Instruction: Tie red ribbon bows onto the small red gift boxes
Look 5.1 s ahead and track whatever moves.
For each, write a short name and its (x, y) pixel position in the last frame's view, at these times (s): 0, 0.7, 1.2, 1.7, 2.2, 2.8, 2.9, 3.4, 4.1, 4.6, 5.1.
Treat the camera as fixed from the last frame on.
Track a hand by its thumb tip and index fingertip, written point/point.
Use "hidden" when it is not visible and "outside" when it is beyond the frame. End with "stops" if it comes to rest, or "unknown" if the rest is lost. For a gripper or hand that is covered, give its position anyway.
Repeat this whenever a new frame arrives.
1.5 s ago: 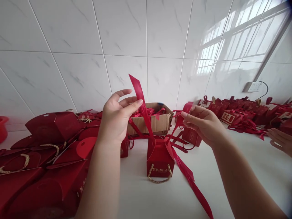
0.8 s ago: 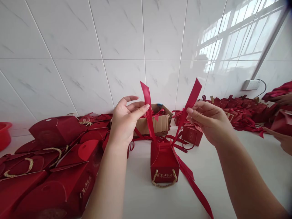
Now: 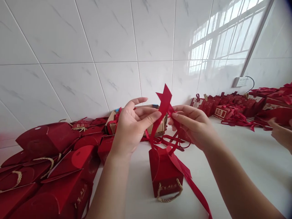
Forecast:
red satin ribbon: (163, 113) (166, 120) (159, 129) (159, 135) (163, 153) (166, 159) (167, 160) (167, 160) (167, 158) (168, 160) (166, 155)
left hand: (160, 113)/(147, 100) (166, 120)/(159, 109) (161, 116)/(159, 114) (144, 125)/(142, 127) (135, 153)/(137, 148) (154, 170)/(149, 164) (150, 170)/(146, 164) (155, 170)/(147, 160) (164, 166)/(151, 158) (160, 166)/(152, 162) (155, 162)/(147, 155)
right hand: (174, 115)/(170, 112) (172, 114)/(170, 121) (171, 130)/(164, 132) (187, 122)/(190, 129) (193, 141)/(188, 136) (180, 165)/(185, 160) (184, 164)/(188, 159) (183, 161)/(181, 157) (174, 177)/(165, 154) (179, 166)/(173, 157) (177, 157)/(177, 152)

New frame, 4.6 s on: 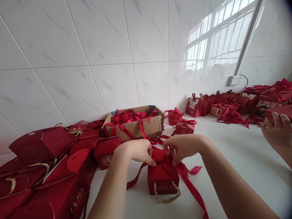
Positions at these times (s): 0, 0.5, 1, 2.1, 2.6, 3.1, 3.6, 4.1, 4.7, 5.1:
small red gift box with gold rope handles: (163, 173) (162, 171) (157, 163) stops
red satin ribbon: (163, 160) (161, 156) (157, 151) (152, 145) (153, 145) (155, 150) (152, 143) (153, 142) (154, 148) (153, 145)
left hand: (156, 167)/(148, 163) (151, 163)/(143, 157) (148, 152)/(141, 150) (148, 151)/(146, 144) (149, 150)/(139, 150) (158, 139)/(150, 142) (154, 131)/(148, 119) (155, 141)/(142, 143) (155, 150)/(151, 142) (150, 143)/(150, 139)
right hand: (175, 166)/(169, 157) (173, 157)/(173, 152) (168, 151)/(180, 150) (154, 146)/(158, 148) (155, 146)/(155, 149) (152, 148)/(151, 152) (147, 142)/(154, 154) (149, 139)/(150, 141) (151, 143)/(154, 140) (154, 147)/(157, 150)

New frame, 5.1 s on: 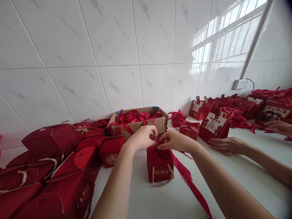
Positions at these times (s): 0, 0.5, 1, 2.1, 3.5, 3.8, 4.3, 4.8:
small red gift box with gold rope handles: (160, 165) (162, 159) (162, 153) (158, 157) (156, 157) (156, 158) (157, 158) (159, 157)
red satin ribbon: (157, 145) (158, 143) (159, 138) (159, 141) (155, 144) (154, 142) (157, 141) (157, 143)
left hand: (155, 143)/(155, 139) (154, 138)/(157, 136) (158, 137)/(157, 139) (154, 141)/(154, 142) (152, 146)/(151, 145) (148, 146)/(148, 146) (152, 139)/(153, 139) (157, 136)/(155, 138)
right hand: (159, 147)/(162, 151) (159, 143)/(160, 145) (161, 136)/(160, 135) (161, 137)/(157, 134) (160, 135)/(158, 139) (161, 137)/(159, 141) (164, 137)/(161, 139) (164, 135)/(161, 138)

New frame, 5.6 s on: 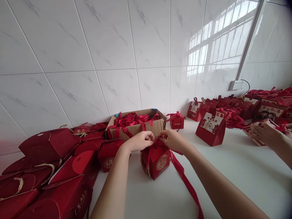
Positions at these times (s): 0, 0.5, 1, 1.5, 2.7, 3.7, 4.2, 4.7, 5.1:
small red gift box with gold rope handles: (156, 161) (156, 160) (156, 159) (156, 156) (160, 160) (160, 145) (187, 126) stops
red satin ribbon: (155, 144) (156, 145) (157, 142) (159, 142) (156, 145) (162, 130) (187, 118) stops
small red gift box with red cord handles: (109, 156) (109, 156) (109, 156) (109, 156) (109, 156) (109, 156) (109, 156) (109, 156) (116, 158)
left hand: (155, 143)/(154, 142) (162, 143)/(157, 142) (161, 139)/(156, 141) (161, 138)/(156, 140) (156, 141)/(154, 139) (136, 163)/(136, 138) unknown
right hand: (162, 139)/(159, 142) (161, 139)/(159, 141) (162, 144)/(162, 141) (163, 139)/(164, 136) (165, 145)/(156, 147) (163, 146)/(161, 131) (180, 122)/(188, 117) (169, 148)/(168, 143) (171, 159)/(170, 159)

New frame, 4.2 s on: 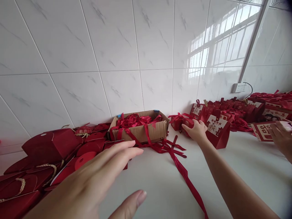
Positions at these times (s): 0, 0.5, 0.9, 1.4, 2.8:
small red gift box with red cord handles: (114, 146) (114, 146) (119, 159) (154, 167) (150, 173)
red satin ribbon: (188, 180) (188, 180) (188, 180) hidden (196, 119)
right hand: (183, 124)/(191, 119) (173, 150)/(171, 145) (175, 162)/(174, 162) unknown

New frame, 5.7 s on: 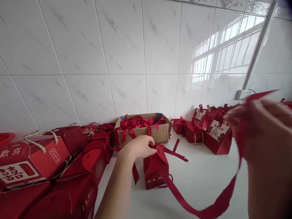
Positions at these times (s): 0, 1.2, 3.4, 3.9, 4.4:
small red gift box with red cord handles: (156, 168) (158, 170) (162, 171) stops
red satin ribbon: (194, 212) (185, 176) (203, 175) (170, 184) (180, 179)
left hand: (155, 151)/(154, 148) (157, 155)/(160, 155) (157, 166)/(156, 156) (152, 152)/(154, 149) unknown
right hand: (234, 109)/(235, 105) (166, 151)/(170, 156) (224, 142)/(208, 153) unknown

